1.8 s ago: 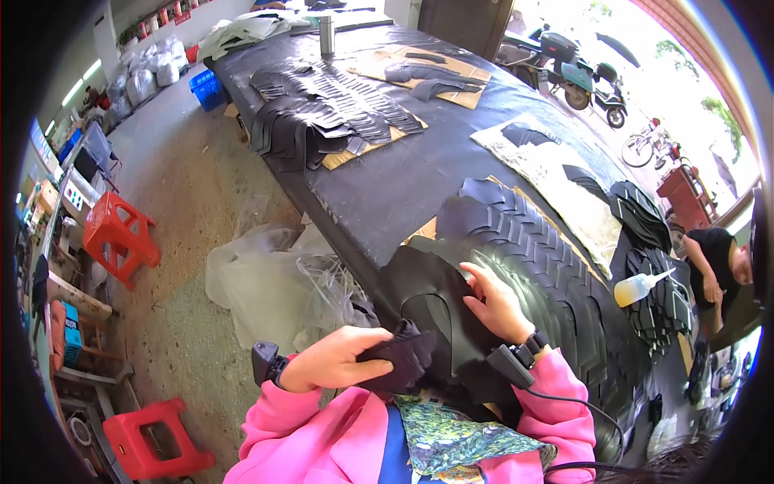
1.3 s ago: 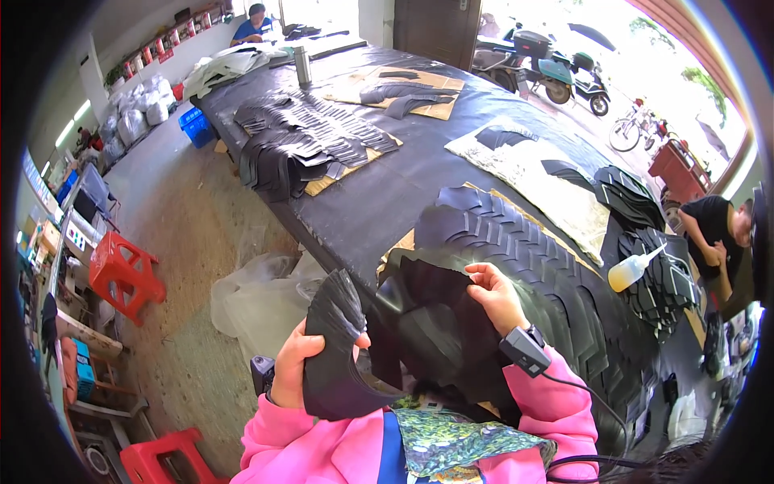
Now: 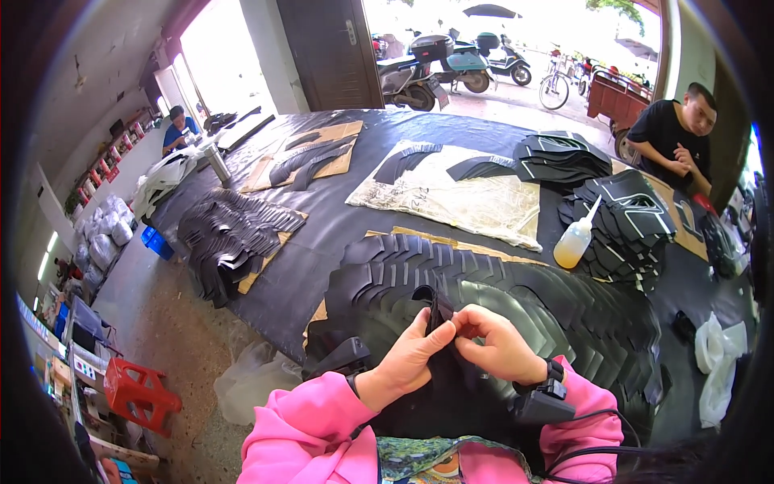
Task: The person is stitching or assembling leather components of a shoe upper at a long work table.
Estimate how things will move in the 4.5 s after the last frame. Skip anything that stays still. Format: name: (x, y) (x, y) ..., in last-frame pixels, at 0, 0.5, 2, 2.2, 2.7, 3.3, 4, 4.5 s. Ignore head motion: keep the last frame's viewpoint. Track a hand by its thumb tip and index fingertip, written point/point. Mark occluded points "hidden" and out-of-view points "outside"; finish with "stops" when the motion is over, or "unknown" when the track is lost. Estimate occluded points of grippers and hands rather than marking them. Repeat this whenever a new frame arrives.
bundle of black leather pieces: (440, 322) (448, 299) (468, 351) (469, 351) (467, 345) (465, 344) (438, 312) (439, 321)
curved black leather piece: hidden (466, 311) (495, 315) (494, 313) (494, 312) (489, 311) (479, 306) (459, 297)
left hand: (445, 325)/(435, 309) (451, 313)/(453, 298) (456, 362)/(461, 346) (456, 358)/(461, 343) (461, 351)/(462, 337) (462, 350)/(460, 336) (436, 318)/(447, 307) (435, 326)/(449, 309)
right hand: (455, 345)/(454, 328) (484, 313)/(481, 299) (476, 298)/(475, 294) (476, 297)/(475, 292) (476, 299)/(477, 291) (474, 291)/(480, 287) (473, 294)/(465, 280) (443, 344)/(451, 321)

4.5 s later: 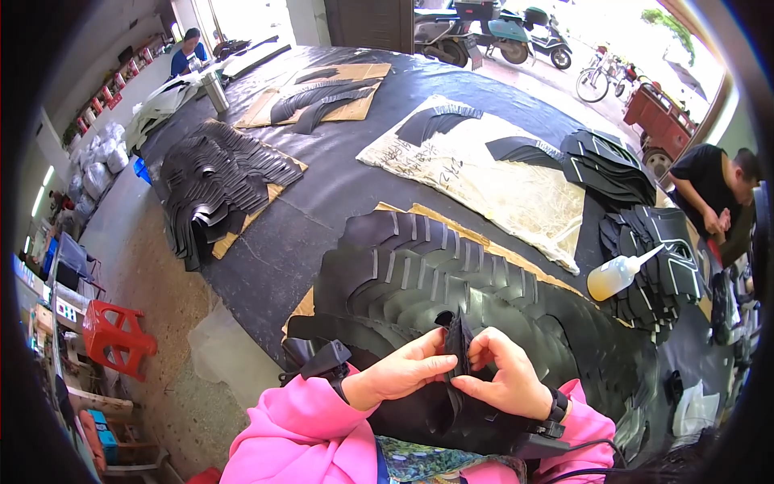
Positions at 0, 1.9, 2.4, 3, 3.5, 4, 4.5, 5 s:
bundle of black leather pieces: (456, 351) (463, 370) (467, 352) (462, 354) (447, 345) (449, 335) (449, 338) (463, 344)
curved black leather piece: hidden hidden hidden hidden hidden hidden (464, 351) (538, 321)
left hand: (450, 359)/(468, 334) (454, 376)/(459, 360) (452, 363)/(452, 347) (448, 363)/(454, 348) (446, 355)/(470, 335) (450, 352)/(460, 327) (453, 347)/(461, 326) (453, 345)/(449, 337)
right hand: (456, 382)/(471, 356) (485, 306)/(484, 292) (484, 306)/(484, 288) (481, 303)/(476, 285) (486, 312)/(482, 287) (449, 371)/(464, 342) (467, 350)/(464, 334) (549, 302)/(553, 299)

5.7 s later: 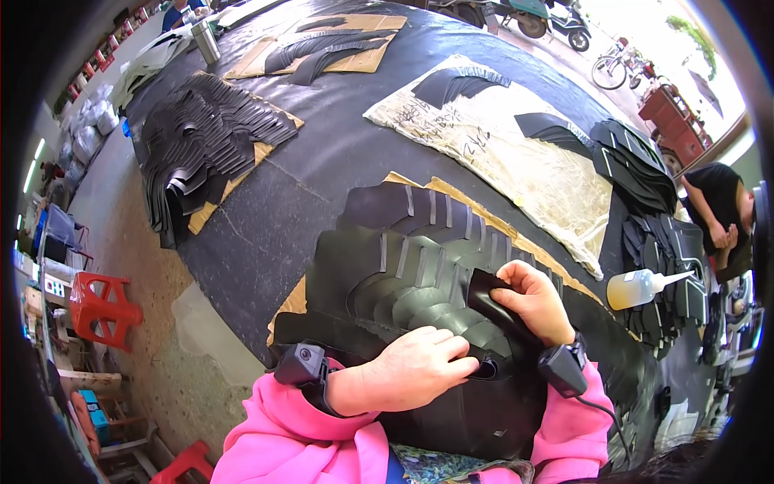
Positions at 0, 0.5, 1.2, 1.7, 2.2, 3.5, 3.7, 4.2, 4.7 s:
bundle of black leather pieces: (469, 379) (467, 375) (467, 368) (467, 356) (467, 357) (456, 339) (454, 336) (454, 338) (472, 393)
curved black leather piece: hidden hidden hidden hidden hidden hidden hidden (471, 348) (549, 329)
left hand: (453, 383)/(462, 367) (453, 381)/(463, 366) (452, 372)/(461, 355) (458, 364)/(459, 345) (458, 363)/(458, 347) (452, 350)/(467, 320) (453, 346)/(461, 318) (450, 338)/(466, 315) (451, 398)/(466, 379)
right hand: (492, 294)/(494, 283) (505, 293)/(507, 279) (489, 295)/(493, 284) (492, 292)/(499, 283) (488, 290)/(498, 283) (457, 367)/(470, 335) (466, 363)/(469, 330) (475, 342)/(480, 329) (574, 292)/(581, 285)

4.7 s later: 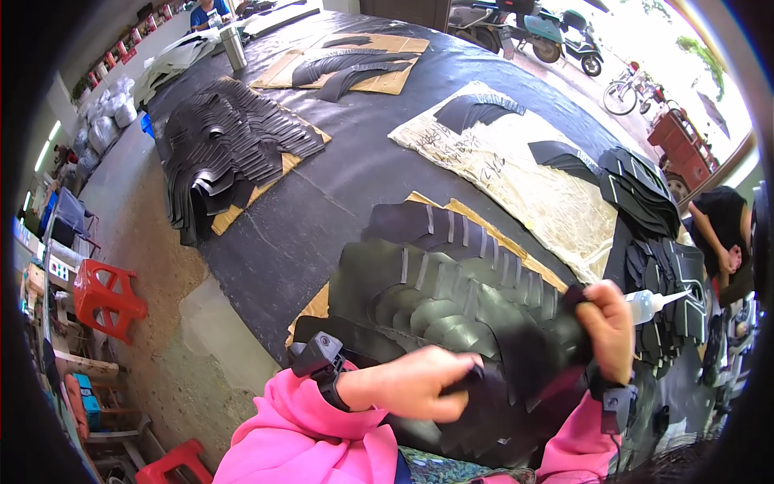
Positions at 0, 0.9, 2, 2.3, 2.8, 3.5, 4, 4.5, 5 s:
bundle of black leather pieces: (479, 397) (454, 381) (456, 373) (462, 357) (465, 340) (476, 358) (549, 408) (548, 370) (548, 369)
curved black leather piece: (551, 341) (491, 329) (485, 323) (486, 320) hidden hidden hidden hidden hidden
curved black leather piece: hidden hidden hidden hidden hidden (498, 356) (582, 339) (571, 336) (572, 335)
left hand: (459, 401)/(474, 384) (449, 378)/(443, 365) (448, 366)/(446, 351) (458, 354)/(471, 330) (464, 351)/(477, 315) (473, 337)/(487, 321) (555, 404)/(559, 387) (542, 367)/(544, 356) (542, 365)/(540, 354)
right hand: (575, 306)/(581, 300) (485, 313)/(488, 301) (489, 303)/(481, 282) (489, 310)/(474, 284) (457, 375)/(481, 339) (497, 358)/(508, 343) (589, 319)/(589, 311) (566, 320)/(565, 310) (566, 320)/(567, 311)

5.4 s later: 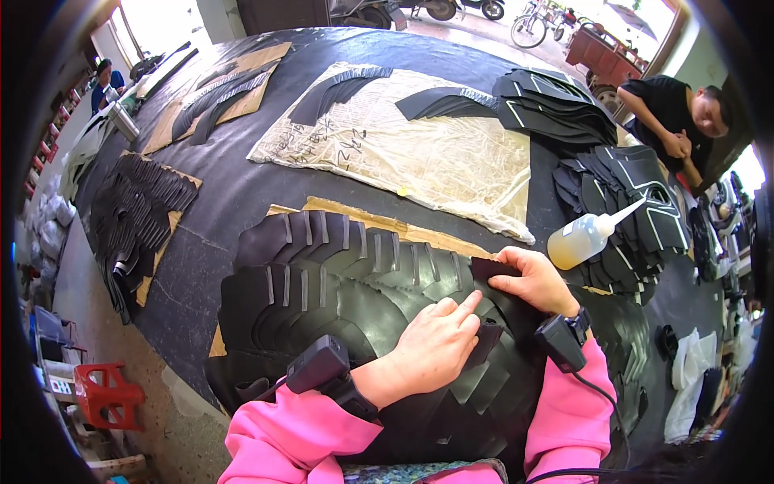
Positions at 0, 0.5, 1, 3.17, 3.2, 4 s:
curved black leather piece: (504, 298) (503, 297) (503, 297) (496, 298) (496, 298) (486, 297)
right hand: (492, 282)/(492, 270) (486, 269)/(496, 264) (490, 270)/(491, 262) (478, 259)/(484, 257) (477, 260)/(484, 257) (472, 283)/(468, 259)

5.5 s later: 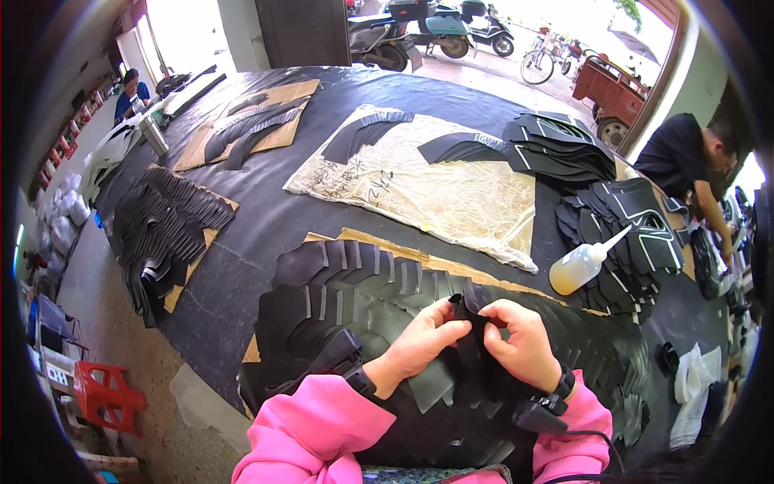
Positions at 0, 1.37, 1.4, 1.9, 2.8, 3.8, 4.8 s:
bundle of black leather pieces: (469, 333) (476, 375) (475, 375) (472, 375) (474, 337) (486, 356) (471, 393)
curved black leather piece: (481, 324) (503, 317) (503, 317) (503, 316) (511, 318) hidden hidden
left hand: (468, 318)/(473, 308) (473, 362)/(475, 351) (474, 359)/(475, 348) (470, 353)/(467, 341) (460, 312)/(471, 301) (476, 350)/(486, 338) (464, 361)/(460, 344)
right hand: (485, 327)/(479, 316) (494, 299)/(495, 291) (494, 299)/(494, 291) (493, 299)/(493, 288) (505, 293)/(508, 263) (556, 263)/(561, 259) unknown

